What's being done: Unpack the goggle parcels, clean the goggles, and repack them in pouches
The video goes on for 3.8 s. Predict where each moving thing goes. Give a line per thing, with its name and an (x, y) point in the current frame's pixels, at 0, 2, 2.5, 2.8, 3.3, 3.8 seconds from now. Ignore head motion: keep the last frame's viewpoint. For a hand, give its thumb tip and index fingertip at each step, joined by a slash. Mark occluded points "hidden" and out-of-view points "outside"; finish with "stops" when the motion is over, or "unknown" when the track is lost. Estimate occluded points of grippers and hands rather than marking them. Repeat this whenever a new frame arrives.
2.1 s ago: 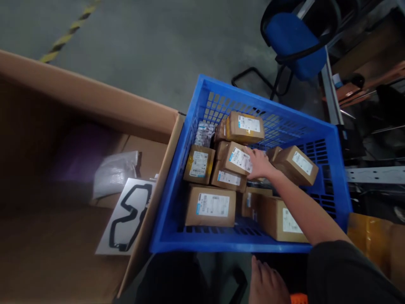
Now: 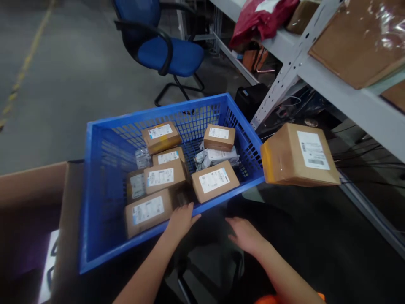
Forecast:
brown cardboard parcel with white label: (215, 182) (216, 182) (227, 171) (219, 175) (212, 178) (222, 190)
left hand: (196, 215)/(192, 206) (198, 188)/(195, 185) (228, 208)/(206, 182) unknown
right hand: (230, 236)/(225, 219) (236, 177)/(236, 171) (238, 154)/(242, 158) (228, 167)/(236, 167) (227, 184)/(229, 170) (282, 254)/(275, 231)

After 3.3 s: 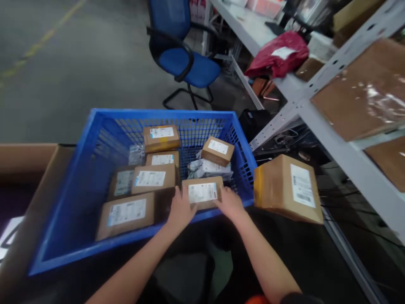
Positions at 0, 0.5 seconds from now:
brown cardboard parcel with white label: (203, 193) (211, 208)
left hand: (196, 204)/(185, 187) (225, 269)/(224, 238)
right hand: (216, 201)/(221, 187) (258, 290)/(255, 261)

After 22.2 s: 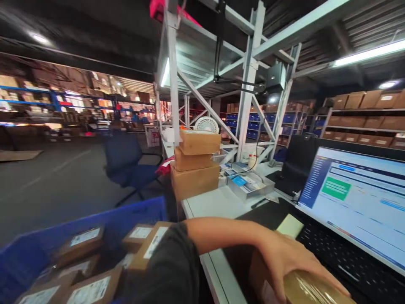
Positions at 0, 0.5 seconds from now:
clear-taped cardboard box with shipping label: (294, 283) (280, 249)

